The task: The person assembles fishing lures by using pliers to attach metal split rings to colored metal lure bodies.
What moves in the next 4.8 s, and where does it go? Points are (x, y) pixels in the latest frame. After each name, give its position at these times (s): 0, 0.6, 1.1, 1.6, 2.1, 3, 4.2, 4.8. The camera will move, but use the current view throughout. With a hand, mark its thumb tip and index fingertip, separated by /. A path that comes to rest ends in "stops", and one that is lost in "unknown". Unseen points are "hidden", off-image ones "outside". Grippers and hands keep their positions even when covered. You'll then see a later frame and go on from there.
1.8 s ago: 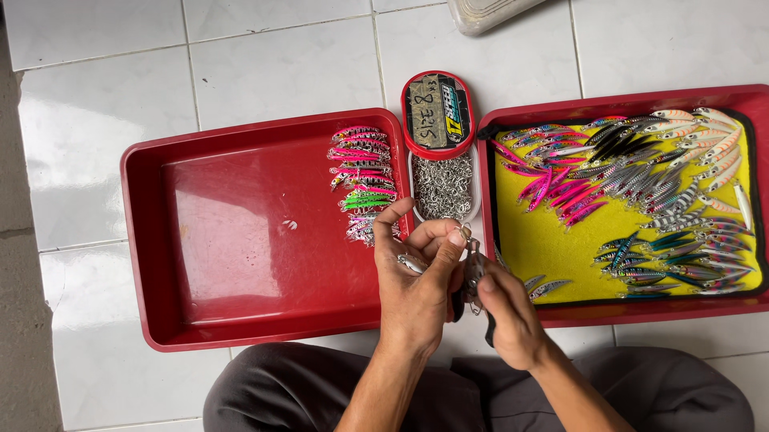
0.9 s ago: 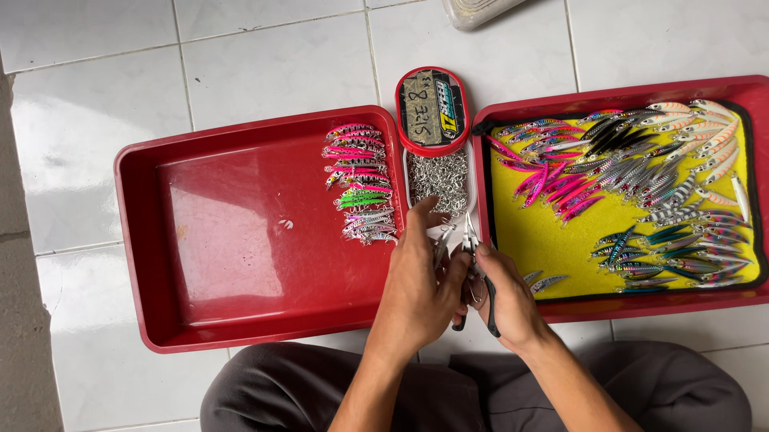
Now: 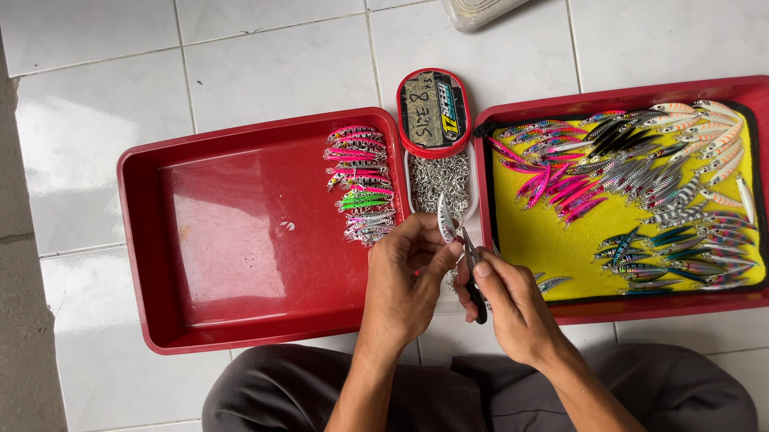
metal pliers with black handles: (475, 269) (472, 271) (474, 273) (471, 272) (478, 274) (482, 278) (491, 285) (489, 283)
right hand: (477, 263)/(467, 293) (473, 264)/(461, 292) (476, 266)/(466, 297) (475, 266)/(462, 293) (478, 266)/(465, 297) (480, 268)/(473, 301) (497, 271)/(490, 309) (492, 269)/(483, 307)

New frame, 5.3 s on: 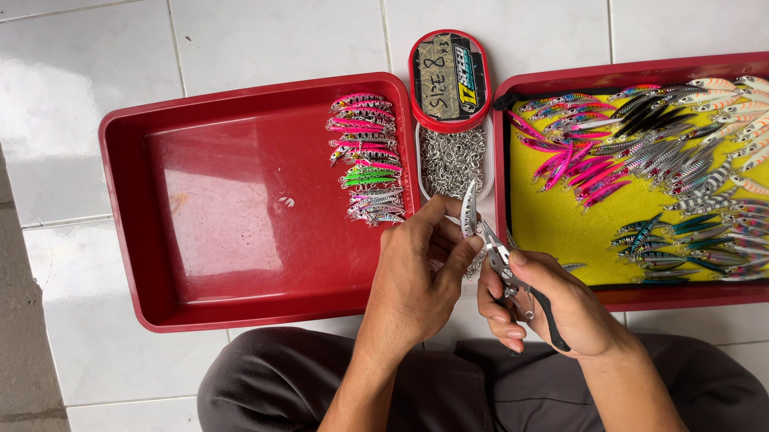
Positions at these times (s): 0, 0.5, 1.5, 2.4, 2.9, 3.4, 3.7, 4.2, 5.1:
metal pliers with black handles: (506, 271) (511, 273) (505, 275) (519, 283) (515, 282) (508, 278) (505, 275) (501, 273) (513, 277)
left hand: (476, 239)/(472, 228) (477, 242)/(473, 232) (476, 240)/(473, 227) (481, 248)/(473, 250) (472, 246)/(466, 244) (471, 242)/(458, 246) (473, 236)/(463, 238) (466, 235)/(459, 237) (473, 239)/(467, 240)
right hand: (512, 257)/(500, 297) (515, 261)/(503, 298) (505, 264)/(490, 296) (521, 269)/(507, 312) (515, 266)/(502, 307) (510, 262)/(493, 297) (509, 262)/(499, 293) (512, 302)/(479, 286) (514, 306)/(486, 290)

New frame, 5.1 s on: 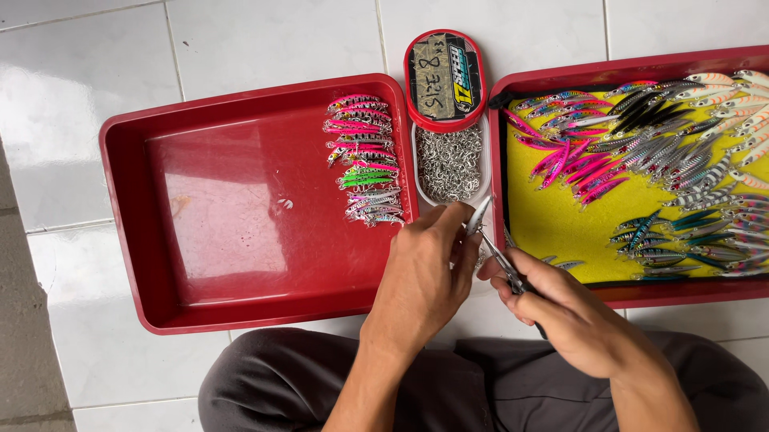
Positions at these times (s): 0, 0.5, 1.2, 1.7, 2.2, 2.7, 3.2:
silver-white spotted fishing lure: (475, 221) (492, 254) (501, 263) (485, 253) (488, 257) (488, 255) (495, 260)
metal pliers with black handles: (511, 275) (533, 303) (560, 316) (549, 308) (551, 312) (556, 308) (571, 319)
left hand: (469, 238)/(463, 239) (497, 256)/(498, 242) (514, 261)/(494, 270) (489, 256)/(475, 272) (501, 260)/(479, 281) (500, 268)/(498, 278) (504, 276)/(507, 285)
right hand: (512, 303)/(484, 288) (528, 324)/(523, 319) (546, 332)/(529, 320) (531, 321)/(523, 322) (546, 340)/(513, 302) (568, 330)/(542, 348) (563, 342)/(548, 345)

